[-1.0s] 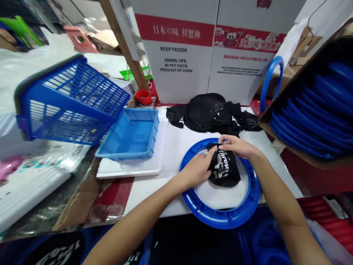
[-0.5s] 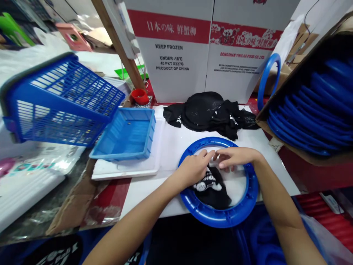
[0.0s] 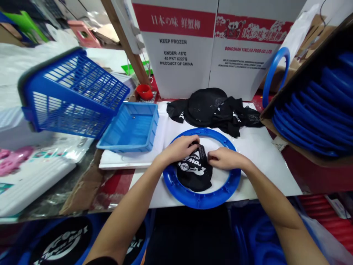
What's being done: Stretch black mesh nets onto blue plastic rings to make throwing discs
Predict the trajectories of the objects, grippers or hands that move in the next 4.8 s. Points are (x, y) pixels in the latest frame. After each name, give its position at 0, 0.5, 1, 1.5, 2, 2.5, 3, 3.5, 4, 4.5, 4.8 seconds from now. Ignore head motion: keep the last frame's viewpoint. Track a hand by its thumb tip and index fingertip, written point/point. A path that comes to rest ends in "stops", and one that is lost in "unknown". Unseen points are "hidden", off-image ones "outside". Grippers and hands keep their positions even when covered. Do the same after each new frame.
black mesh net with white logo: (195, 169) (203, 165) (202, 161) (213, 170) (209, 168) (210, 163) (208, 157) (209, 173) (202, 170) (201, 172) (201, 169)
left hand: (198, 145)/(198, 147) (194, 138)/(196, 137) (196, 149)/(200, 146) (208, 179)/(210, 179) (197, 156)/(202, 154) (201, 164)/(202, 158) (208, 183)/(209, 168) (213, 176)/(214, 175) (192, 154)/(196, 155) (202, 153)/(204, 146) (196, 142)/(200, 143)
right hand: (210, 162)/(214, 165) (208, 144)/(210, 143) (208, 163)/(207, 156) (212, 158)/(211, 157) (215, 167)/(205, 151) (220, 148)/(216, 149) (215, 149)/(210, 138) (221, 165)/(215, 151) (214, 147)/(212, 147) (209, 153)/(207, 152) (206, 142)/(204, 143)

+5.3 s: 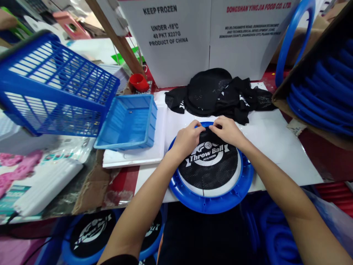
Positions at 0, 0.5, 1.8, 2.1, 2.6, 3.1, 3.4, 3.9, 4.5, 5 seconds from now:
left hand: (198, 131)/(205, 130) (197, 132)/(206, 128) (199, 130)/(206, 129) (197, 131)/(207, 127) (197, 131)/(206, 127) (193, 131)/(203, 127) (213, 177)/(219, 169) (210, 179)/(212, 180) (211, 184)/(216, 178) (205, 196)/(212, 199)
right hand: (209, 126)/(214, 132) (211, 125)/(216, 132) (213, 127)/(217, 131) (214, 127)/(218, 131) (214, 126)/(217, 131) (213, 127)/(217, 132) (228, 162)/(222, 157) (219, 182)/(215, 177) (223, 183)/(216, 180) (228, 192)/(221, 195)

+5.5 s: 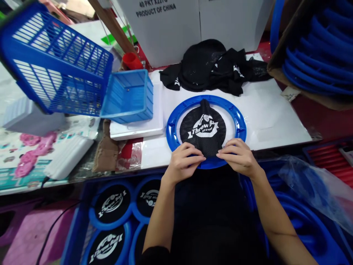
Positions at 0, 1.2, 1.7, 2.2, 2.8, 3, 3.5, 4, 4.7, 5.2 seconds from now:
blue plastic ring: (206, 132) (204, 133) (204, 132) (204, 134) (212, 150) (212, 149) stops
black mesh net with white logo: (204, 129) (202, 130) (203, 130) (203, 130) (207, 147) (206, 145) (204, 141) stops
left hand: (202, 156)/(206, 160) (205, 163)/(210, 164) (212, 160)/(215, 161) (200, 151)/(202, 149) (192, 135)/(194, 125) (194, 130)/(194, 125) (191, 113)/(190, 114) (190, 116)/(194, 110) (190, 113)/(192, 112) (188, 114)/(191, 114)
right hand: (221, 154)/(214, 159) (223, 155)/(219, 160) (222, 156)/(218, 160) (230, 151)/(221, 156) (193, 124)/(192, 124) (198, 125)/(196, 127) (195, 113)/(196, 115) (194, 111)/(192, 111) (194, 110)/(195, 112) (193, 109)/(195, 112)

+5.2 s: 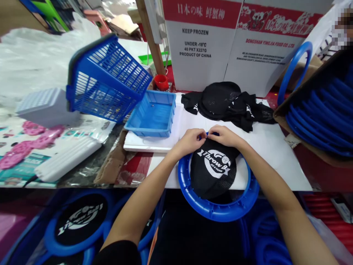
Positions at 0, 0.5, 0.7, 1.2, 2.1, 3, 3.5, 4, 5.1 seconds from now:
black mesh net with white logo: (214, 169) (214, 167) (214, 167) (214, 166) (213, 167) (218, 174) (220, 172) (220, 166) (222, 172)
left hand: (203, 140)/(205, 141) (201, 139)/(206, 139) (200, 139)/(205, 140) (201, 139)/(205, 140) (205, 143)/(206, 143) (199, 178)/(195, 181) (250, 247)/(240, 223) (234, 141)/(231, 137) (223, 138)/(225, 141)
right hand: (207, 136)/(208, 139) (208, 135)/(210, 138) (208, 134)/(209, 137) (209, 135)/(209, 137) (209, 135)/(211, 136) (236, 157)/(237, 160) (223, 146)/(222, 149) (229, 145)/(225, 146) (230, 138)/(225, 140)

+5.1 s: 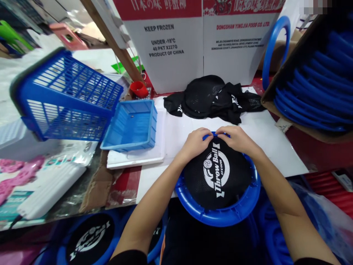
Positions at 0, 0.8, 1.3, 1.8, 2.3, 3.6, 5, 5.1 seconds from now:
left hand: (211, 136)/(214, 139) (211, 135)/(213, 138) (214, 134)/(214, 138) (214, 135)/(214, 138) (213, 136)/(213, 138) (207, 141)/(207, 141) (196, 144)/(199, 145) (196, 145)/(200, 145)

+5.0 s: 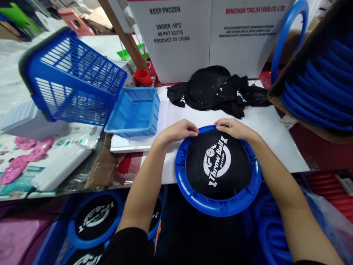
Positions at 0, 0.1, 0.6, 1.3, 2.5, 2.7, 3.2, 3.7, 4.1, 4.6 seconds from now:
blue plastic ring: (218, 170) (218, 171) (218, 170) (217, 171) (214, 166) (218, 152) (222, 152) (215, 171) stops
black mesh net with white logo: (217, 163) (217, 163) (217, 163) (216, 163) (213, 159) (217, 148) (220, 148) (214, 165) stops
left hand: (196, 135)/(199, 136) (196, 136)/(200, 136) (201, 134)/(203, 136) (201, 131)/(202, 133) (203, 129)/(205, 131) (197, 127)/(197, 130) (210, 136)/(210, 132) (204, 136)/(203, 137) (201, 131)/(202, 134) (200, 132)/(204, 130)
right hand: (216, 128)/(216, 132) (216, 128)/(216, 132) (215, 127)/(214, 130) (209, 129)/(210, 132) (218, 128)/(220, 129) (227, 131)/(230, 131) (223, 143)/(220, 124) (220, 135)/(221, 136) (222, 130)/(221, 133) (220, 129)/(218, 133)

